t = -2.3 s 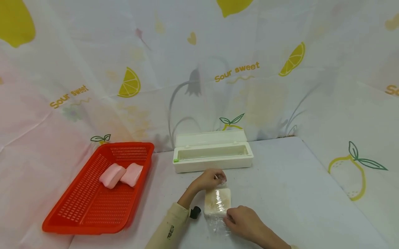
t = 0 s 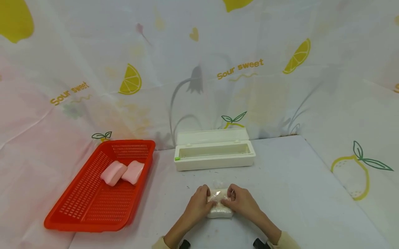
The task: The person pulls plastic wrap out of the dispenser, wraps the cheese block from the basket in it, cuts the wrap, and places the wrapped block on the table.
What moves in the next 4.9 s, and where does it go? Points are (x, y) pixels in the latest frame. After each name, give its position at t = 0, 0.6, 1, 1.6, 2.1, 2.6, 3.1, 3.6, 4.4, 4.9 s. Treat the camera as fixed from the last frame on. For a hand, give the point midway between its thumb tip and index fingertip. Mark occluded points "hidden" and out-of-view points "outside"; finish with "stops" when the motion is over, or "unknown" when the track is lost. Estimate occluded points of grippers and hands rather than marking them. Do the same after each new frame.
white cheese block in plastic wrap: (219, 203) (219, 201) (218, 198) (220, 195) (223, 196) (222, 197) stops
left hand: (209, 200) (227, 205) (221, 210) (221, 217) (211, 211) (216, 210) (217, 202) (210, 205) (207, 194) (209, 197)
right hand: (221, 200) (231, 186) (240, 180) (238, 187) (231, 205) (223, 211) (220, 199) (226, 203) (222, 194) (223, 195)

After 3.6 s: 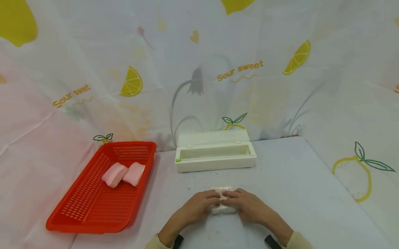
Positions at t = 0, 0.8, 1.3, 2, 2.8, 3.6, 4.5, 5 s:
white cheese block in plastic wrap: (222, 200) (221, 202) (222, 203) (272, 177) (279, 177) stops
left hand: (211, 207) (208, 195) (210, 198) (202, 189) (197, 190) (179, 161) (184, 157) (183, 149)
right hand: (227, 205) (222, 196) (223, 196) (278, 172) (285, 173) (249, 154) (240, 155) (241, 145)

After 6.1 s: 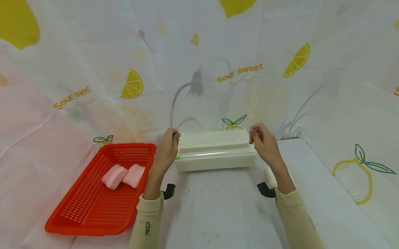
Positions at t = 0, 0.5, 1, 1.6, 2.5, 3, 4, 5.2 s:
clear plastic wrap sheet: (215, 143) (215, 138) (216, 136) (217, 148) (218, 186) (220, 197) (219, 199) (215, 201)
left hand: (176, 136) (169, 124) (160, 122) (167, 154) (179, 214) (185, 239) (182, 242) (146, 181)
right hand: (247, 132) (258, 117) (270, 112) (266, 148) (258, 200) (260, 223) (254, 231) (250, 230)

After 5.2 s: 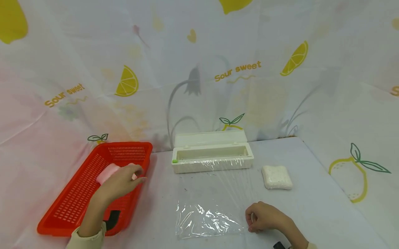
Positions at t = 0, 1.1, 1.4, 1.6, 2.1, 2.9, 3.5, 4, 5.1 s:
pink cheese block: (108, 174) (113, 177) (113, 176) (113, 178) (111, 179) (139, 148) (168, 158) (198, 180) (216, 199)
left hand: (142, 181) (117, 176) (115, 175) (112, 174) (107, 171) (132, 156) (161, 167) (191, 189) (207, 213)

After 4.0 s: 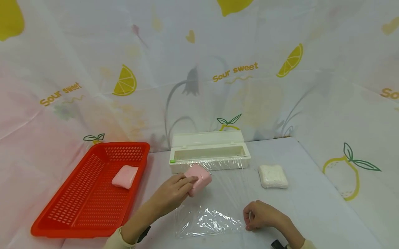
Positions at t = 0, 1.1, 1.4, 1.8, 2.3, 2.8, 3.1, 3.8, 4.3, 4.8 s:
pink cheese block: (197, 179) (214, 198) stops
clear plastic wrap sheet: (211, 200) (211, 199) (211, 198) (211, 198) (211, 198) (213, 198) (213, 197) (214, 189) stops
left hand: (190, 188) (205, 212) (207, 215) (208, 212) (190, 214) (180, 237) (177, 232) (179, 206) (179, 194) (181, 197)
right hand: (245, 228) (245, 228) (245, 228) (245, 228) (245, 228) (245, 228) (244, 227) (247, 206) (240, 190) (237, 191)

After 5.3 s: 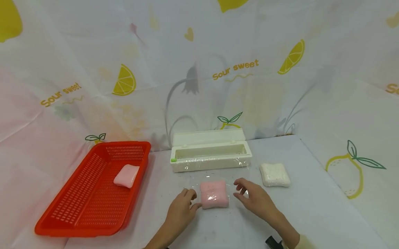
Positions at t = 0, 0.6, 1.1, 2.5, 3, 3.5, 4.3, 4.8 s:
pink cheese block: (214, 194) (214, 194) (213, 188) (210, 172) stops
clear plastic wrap sheet: (213, 187) (213, 187) (213, 181) (210, 170) stops
left hand: (194, 202) (203, 204) (202, 191) (196, 166) (175, 160) stops
right hand: (231, 191) (218, 200) (218, 188) (216, 166) (212, 159) (205, 160) (173, 160) (172, 162)

